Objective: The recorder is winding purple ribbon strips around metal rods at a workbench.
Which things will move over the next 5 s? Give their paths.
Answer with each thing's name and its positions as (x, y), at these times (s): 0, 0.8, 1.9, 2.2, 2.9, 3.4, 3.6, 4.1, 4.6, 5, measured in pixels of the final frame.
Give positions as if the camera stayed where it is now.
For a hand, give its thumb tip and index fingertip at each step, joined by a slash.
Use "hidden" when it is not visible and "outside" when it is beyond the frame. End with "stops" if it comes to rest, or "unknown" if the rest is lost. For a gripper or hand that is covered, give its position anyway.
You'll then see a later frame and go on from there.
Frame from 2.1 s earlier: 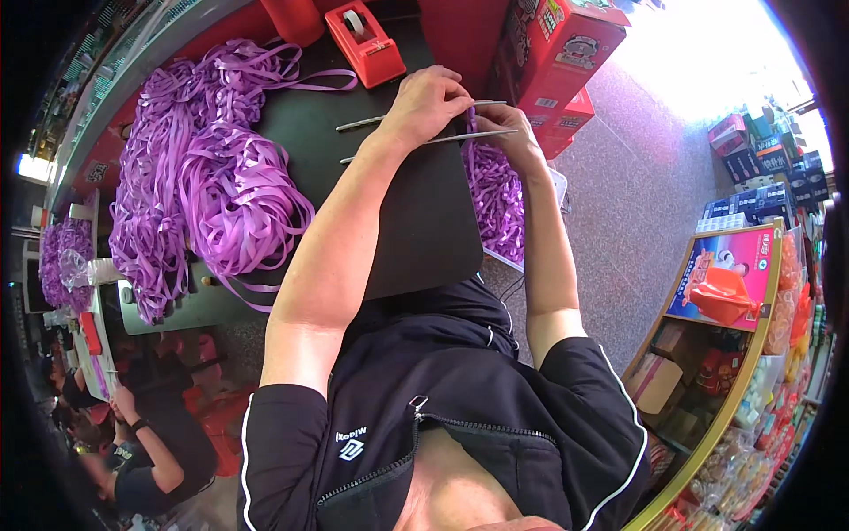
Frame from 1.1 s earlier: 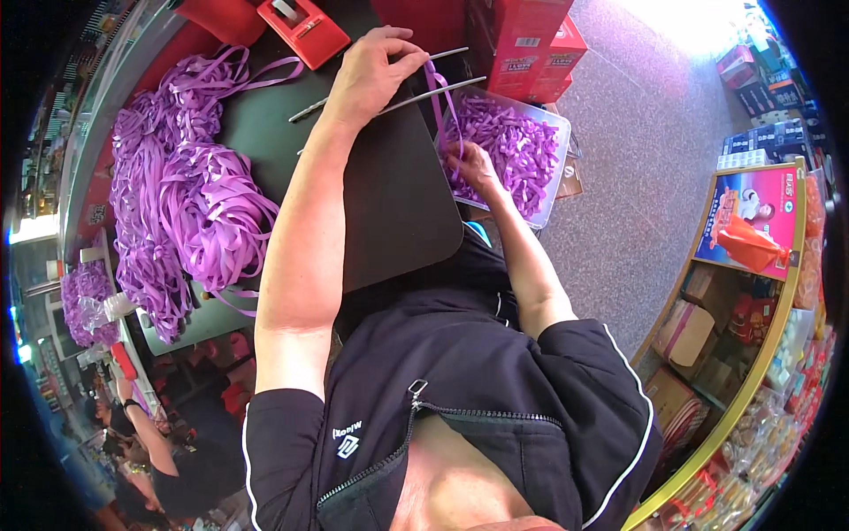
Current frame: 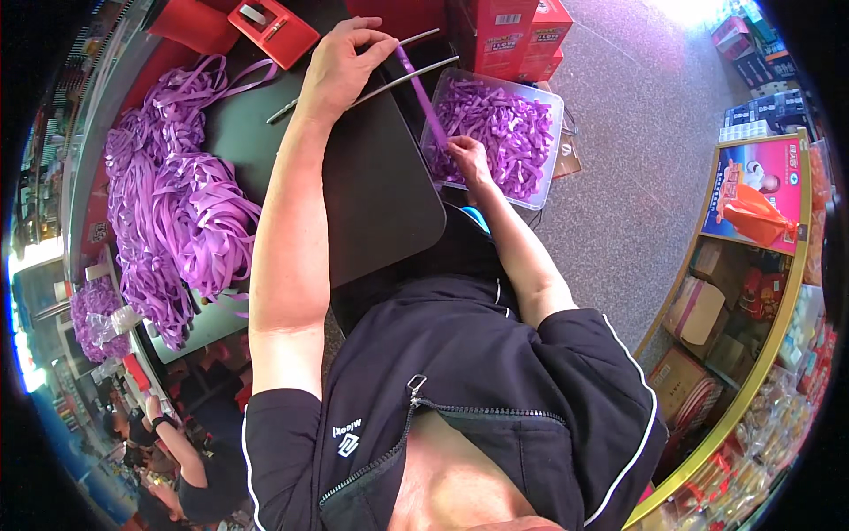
purple ribbon strip: (423, 96) (420, 103) (460, 155) (460, 156) (447, 157) (449, 163) (455, 164) (474, 146) (481, 132) (472, 149)
right hand: (445, 142)/(445, 143) (446, 172)/(448, 164) (502, 268)/(500, 256) (501, 256)/(499, 234) (486, 274)/(489, 267) (483, 273)/(488, 267) (489, 273)/(495, 275) (514, 243)/(524, 234) (548, 214)/(547, 209) (534, 253)/(540, 222)

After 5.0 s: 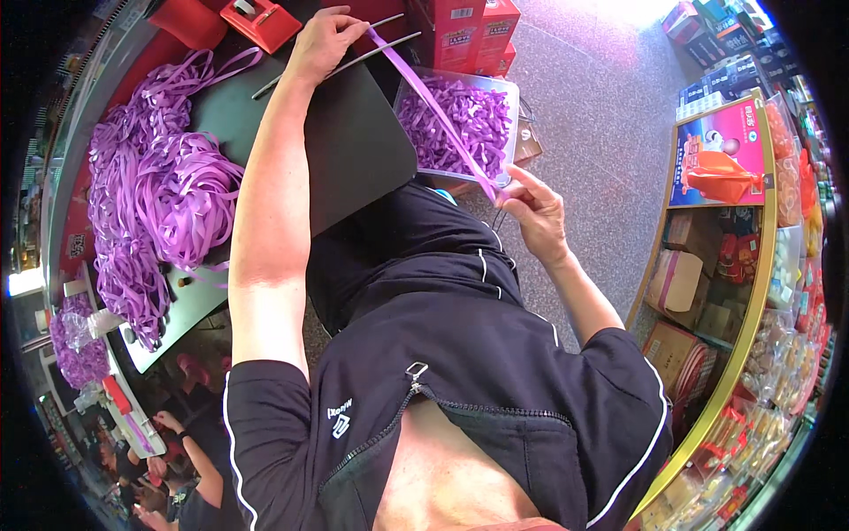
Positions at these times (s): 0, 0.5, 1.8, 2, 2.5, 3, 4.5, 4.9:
purple ribbon strip: (438, 113) (435, 122) outside outside (360, 2) (390, 49) (400, 52) (373, 15)
right hand: (506, 202)/(507, 172) (496, 225)/(486, 195) outside unknown

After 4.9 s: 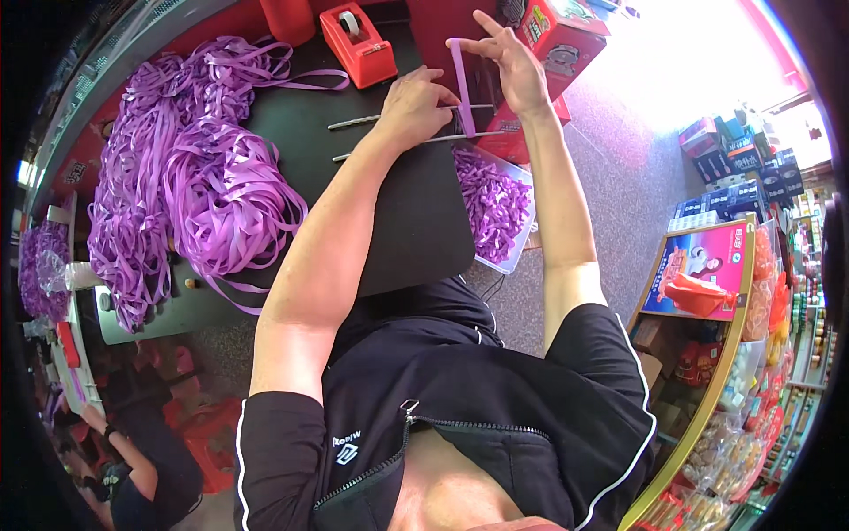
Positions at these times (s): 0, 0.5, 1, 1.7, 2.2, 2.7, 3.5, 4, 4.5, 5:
purple ribbon strip: (463, 93) (462, 123) (465, 128) (464, 129) (465, 130) (468, 133) (468, 124) (464, 131) stops
piece of clear tape: hidden hidden hidden hidden hidden hidden hidden hidden (377, 22) (387, 43)
left hand: (444, 112)/(454, 103) (444, 112)/(451, 99) (442, 112)/(455, 100) (435, 128)/(442, 124) (453, 104)/(453, 97) (488, 112)/(472, 111) (432, 86)/(458, 93) (440, 88)/(478, 78) (440, 89)/(474, 91) (435, 84)/(473, 87)
right hand: (509, 33)/(478, 19) (475, 89)/(456, 82) (494, 165)/(476, 155) (484, 141)/(475, 135) (492, 140)/(480, 135) (499, 134)/(485, 131) (420, 25)/(414, 24) (366, 20)/(375, 27) (377, 16)/(388, 20) (389, 46)/(400, 54)

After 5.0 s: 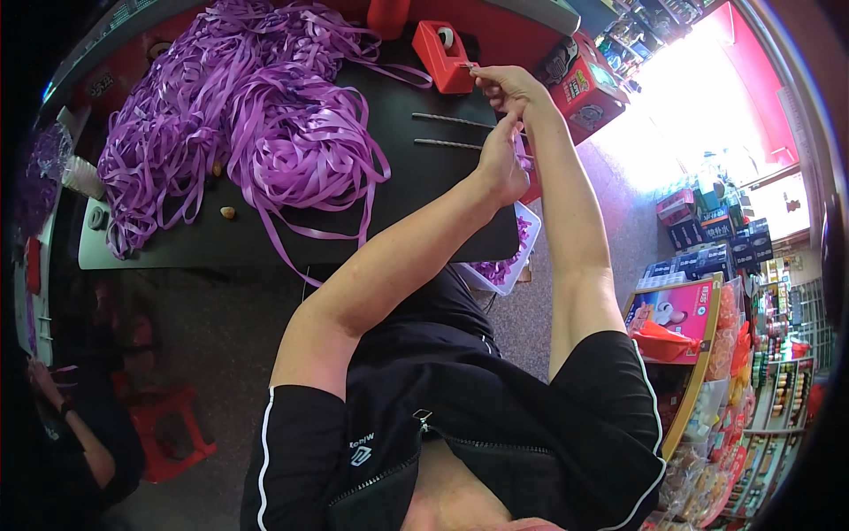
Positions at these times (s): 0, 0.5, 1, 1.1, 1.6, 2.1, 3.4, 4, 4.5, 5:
piece of clear tape: (467, 64) (464, 63) (463, 63) (462, 63) (523, 100) (520, 129) hidden hidden hidden hidden
left hand: (511, 106)/(526, 118) (506, 108)/(534, 110) (504, 107)/(531, 113) (503, 108)/(529, 113) (508, 117)/(517, 121) (514, 125)/(507, 125) unknown
right hand: (468, 67)/(474, 76) (465, 68)/(469, 75) (465, 68)/(467, 72) (464, 69)/(467, 74) (533, 94)/(523, 107) (525, 125)/(516, 138) (508, 139)/(513, 144) (506, 143)/(520, 147) (503, 152)/(490, 150) (508, 150)/(490, 140)

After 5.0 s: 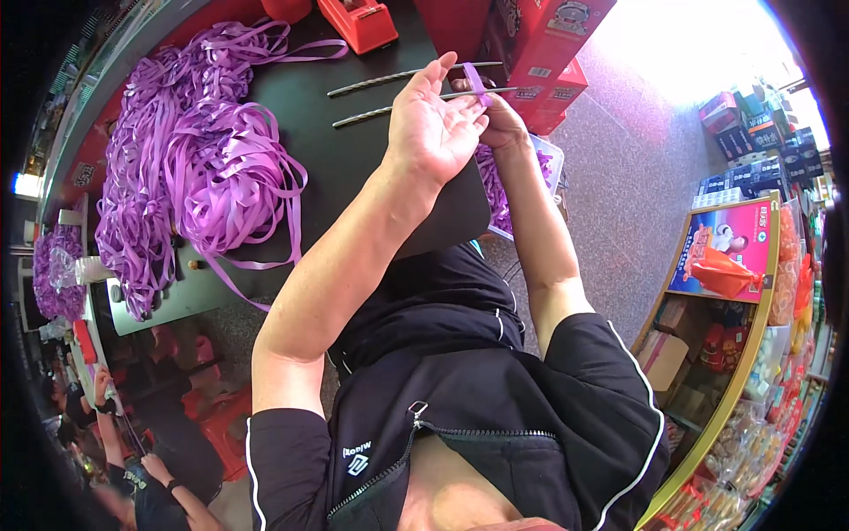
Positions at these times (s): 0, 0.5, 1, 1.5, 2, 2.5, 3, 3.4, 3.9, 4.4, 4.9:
left hand: (433, 63)/(459, 54) (435, 65)/(461, 55) (433, 61)/(465, 54) (427, 58)/(467, 56) (422, 60)/(464, 60) (424, 58)/(461, 66) (427, 56)/(455, 62) (423, 56)/(464, 61) (424, 56)/(462, 61) (516, 90)/(523, 88) (410, 298)/(414, 279)
right hand: (480, 88)/(456, 81) (498, 66)/(477, 78) (525, 52)/(511, 74) (498, 71)/(491, 80) (468, 77)/(456, 79) (495, 69)/(503, 67) (479, 74)/(489, 74) (490, 74)/(492, 74) (488, 72)/(493, 74) (489, 63)/(496, 82) (476, 70)/(469, 63)

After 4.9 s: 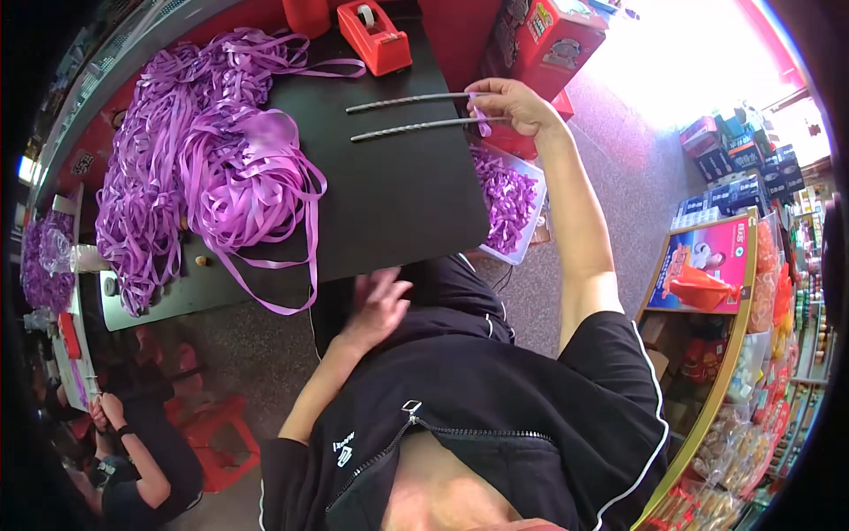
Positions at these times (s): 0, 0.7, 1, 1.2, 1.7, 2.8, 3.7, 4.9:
left hand: (404, 308)/(409, 290) (355, 302)/(353, 296) (354, 308)/(349, 298) (355, 310)/(348, 295) (346, 332)/(349, 320) (342, 336)/(347, 329) (360, 297)/(340, 277) (416, 337)/(417, 320)
right hand: (475, 98)/(468, 92) (467, 93)/(461, 94) (478, 95)/(471, 99) (477, 118)/(473, 132) (489, 113)/(482, 123) (522, 223)/(531, 217) (267, 134)/(255, 125) (598, 179)/(587, 171)

